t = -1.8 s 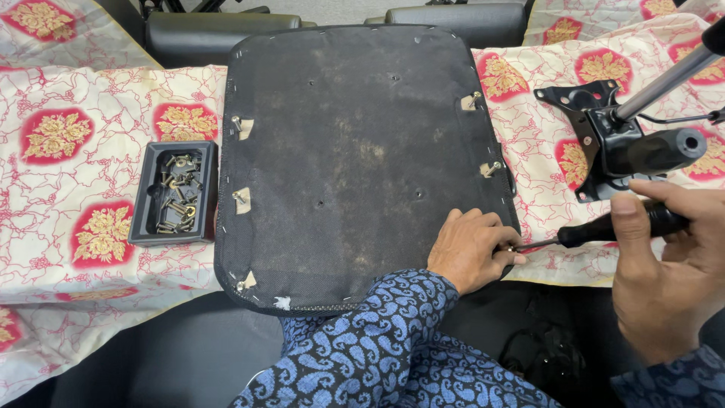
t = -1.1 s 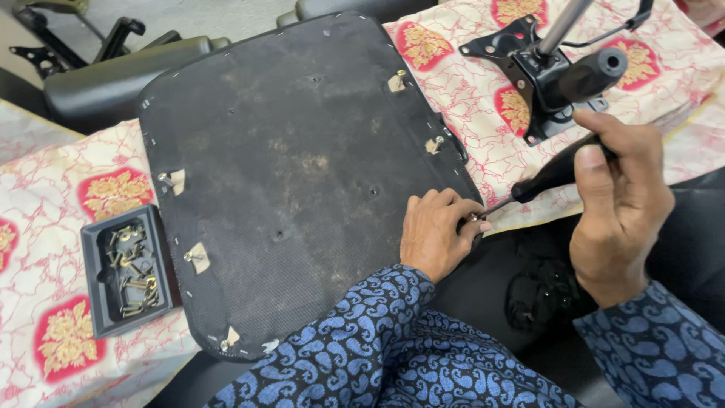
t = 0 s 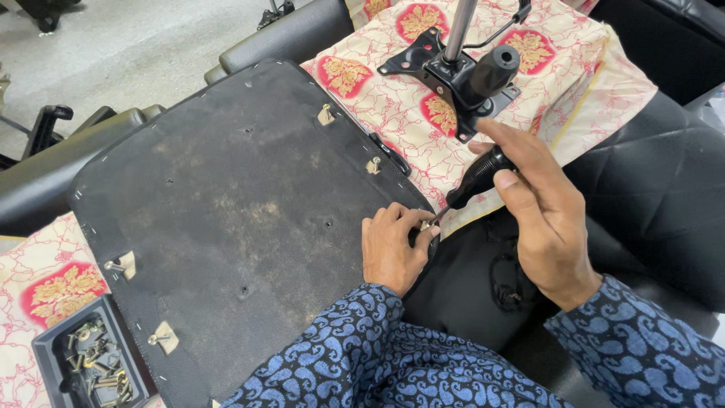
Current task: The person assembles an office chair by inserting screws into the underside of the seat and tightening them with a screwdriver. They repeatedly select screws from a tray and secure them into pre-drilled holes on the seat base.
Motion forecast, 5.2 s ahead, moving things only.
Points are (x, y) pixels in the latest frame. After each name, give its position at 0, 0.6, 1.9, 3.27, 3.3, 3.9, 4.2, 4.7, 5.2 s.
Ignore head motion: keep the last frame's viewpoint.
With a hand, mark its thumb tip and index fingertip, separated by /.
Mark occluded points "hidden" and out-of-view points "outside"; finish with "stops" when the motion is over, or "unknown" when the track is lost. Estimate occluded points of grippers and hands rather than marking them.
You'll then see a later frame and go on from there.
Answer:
right hand: (502, 179)/(487, 135) (508, 173)/(496, 129) (491, 163)/(487, 129) (499, 165)/(482, 126) (495, 166)/(478, 126) (484, 171)/(474, 142) (497, 171)/(477, 128) (501, 167)/(474, 129) (494, 167)/(471, 129)

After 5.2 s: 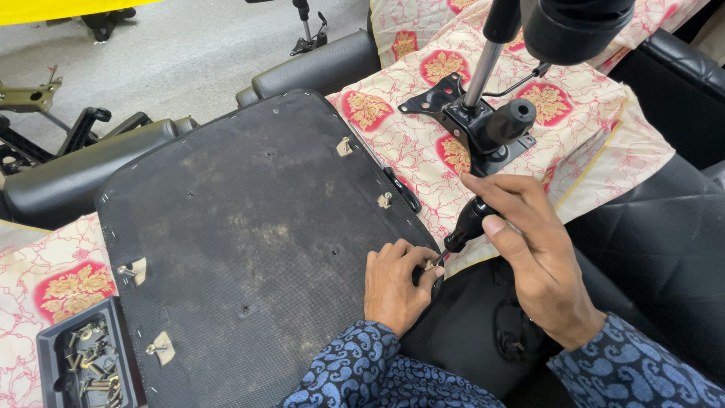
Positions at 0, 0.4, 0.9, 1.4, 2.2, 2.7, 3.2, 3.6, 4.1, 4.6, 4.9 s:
black-handled screwdriver: (464, 230) (465, 237) (466, 236) (470, 233) (466, 244) (464, 255) (464, 255) (477, 243) (480, 246) (481, 246) (470, 247)
brass screw: (432, 265) (431, 265) (430, 266) (431, 267) (428, 273) (423, 284) stops
left hand: (441, 270)/(435, 259) (439, 270)/(434, 260) (440, 272)/(433, 262) (440, 273)/(434, 261) (395, 311)/(372, 259) (397, 312)/(374, 263) (397, 314)/(379, 269) stops
right hand: (492, 222)/(473, 183) (466, 228)/(466, 199) (479, 227)/(475, 195) (494, 226)/(484, 183) (471, 233)/(471, 204) (476, 250)/(478, 212) (486, 245)/(481, 210) (498, 229)/(494, 187) (500, 229)/(506, 205) (510, 237)/(514, 192) (484, 231)/(487, 196)

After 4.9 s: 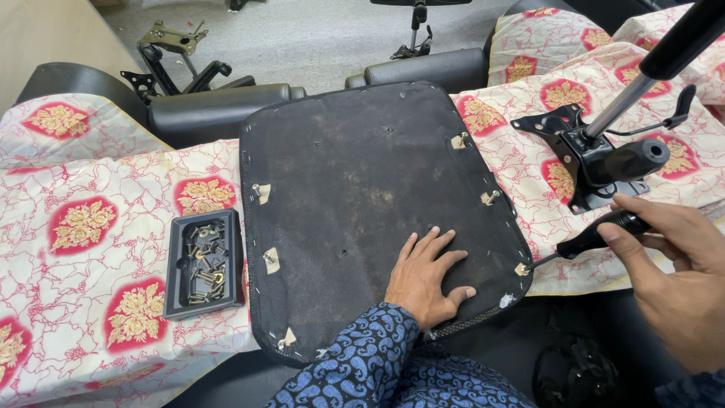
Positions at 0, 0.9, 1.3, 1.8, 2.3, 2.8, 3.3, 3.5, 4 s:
black-handled screwdriver: (585, 240) (597, 237) (599, 240) (593, 242) (594, 244) (596, 240) (595, 241) (590, 239) (601, 243)
right hand: (607, 227)/(620, 195) (636, 216)/(640, 182) (626, 214)/(642, 189) (623, 229)/(641, 194) (637, 240)/(642, 201) (635, 230)/(638, 190) (619, 222)/(631, 199) (622, 231)/(630, 181) (611, 225)/(636, 218)

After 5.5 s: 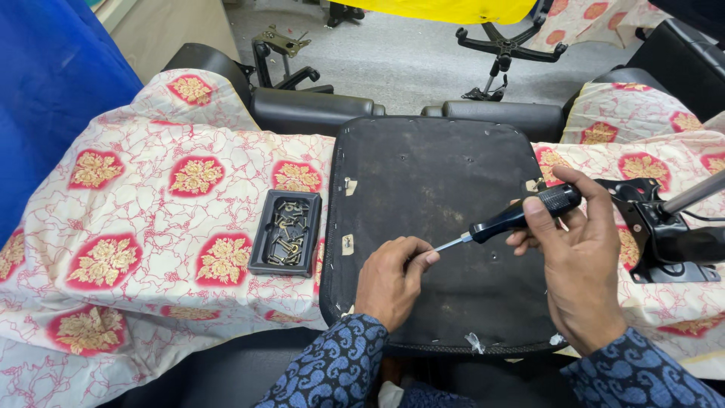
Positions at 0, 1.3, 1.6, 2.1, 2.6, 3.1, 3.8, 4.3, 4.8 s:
black-handled screwdriver: (501, 223) (411, 245) (388, 223) (354, 196) (337, 196) (312, 198) (316, 192) stops
brass screw: (347, 244) (347, 244) (347, 244) (329, 235) (324, 235) (325, 235) (305, 239) stops
left hand: (436, 252)/(428, 258) (337, 322)/(316, 300) (340, 275)/(322, 261) (335, 240)/(326, 233) (330, 236)/(325, 233) (330, 237)/(326, 233) (339, 250)/(310, 229) stops
right hand: (532, 203)/(553, 168) (411, 241)/(429, 199) (390, 221)/(406, 177) (352, 195)/(363, 154) (336, 193)/(341, 153) (313, 193)/(298, 155) (317, 179)/(308, 148) (326, 175)/(317, 125) (325, 167)/(315, 125)

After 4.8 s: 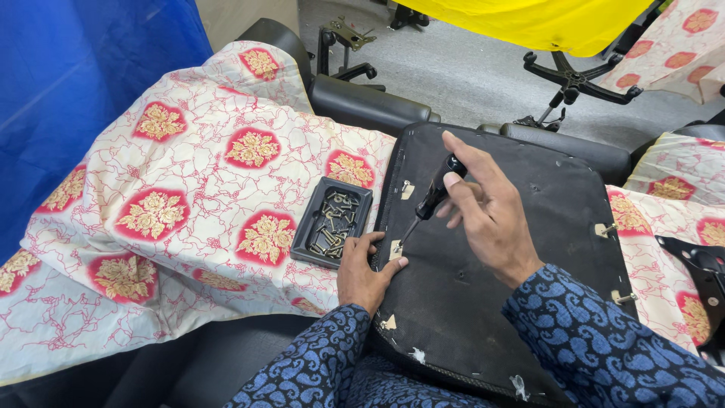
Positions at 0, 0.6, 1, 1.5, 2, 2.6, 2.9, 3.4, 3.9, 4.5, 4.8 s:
right hand: (449, 179)/(446, 135) (434, 186)/(437, 148) (429, 188)/(429, 156) (447, 190)/(448, 157) (450, 186)/(454, 144) (440, 193)/(437, 162) (455, 180)/(444, 149) (446, 178)/(435, 157) (441, 184)/(439, 156) (434, 188)/(433, 162) (457, 180)/(450, 142)

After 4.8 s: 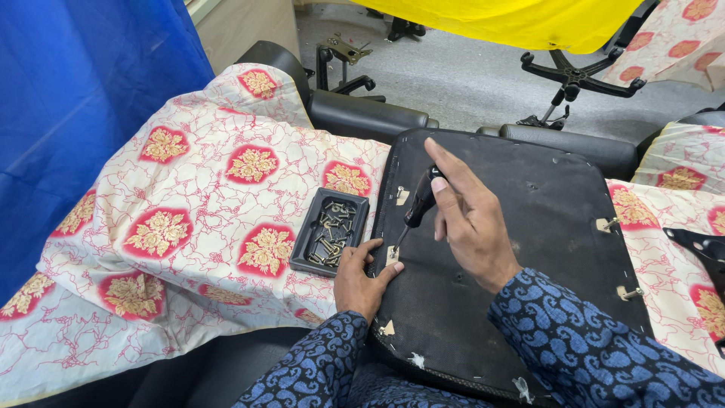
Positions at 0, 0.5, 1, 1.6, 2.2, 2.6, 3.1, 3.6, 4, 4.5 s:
right hand: (439, 185)/(432, 149) (449, 185)/(434, 153) (427, 192)/(421, 161) (418, 197)/(415, 173) (427, 188)/(416, 170) (437, 184)/(424, 151) (429, 176)/(415, 156) (411, 193)/(410, 173) (413, 189)/(408, 164) (417, 187)/(414, 155)

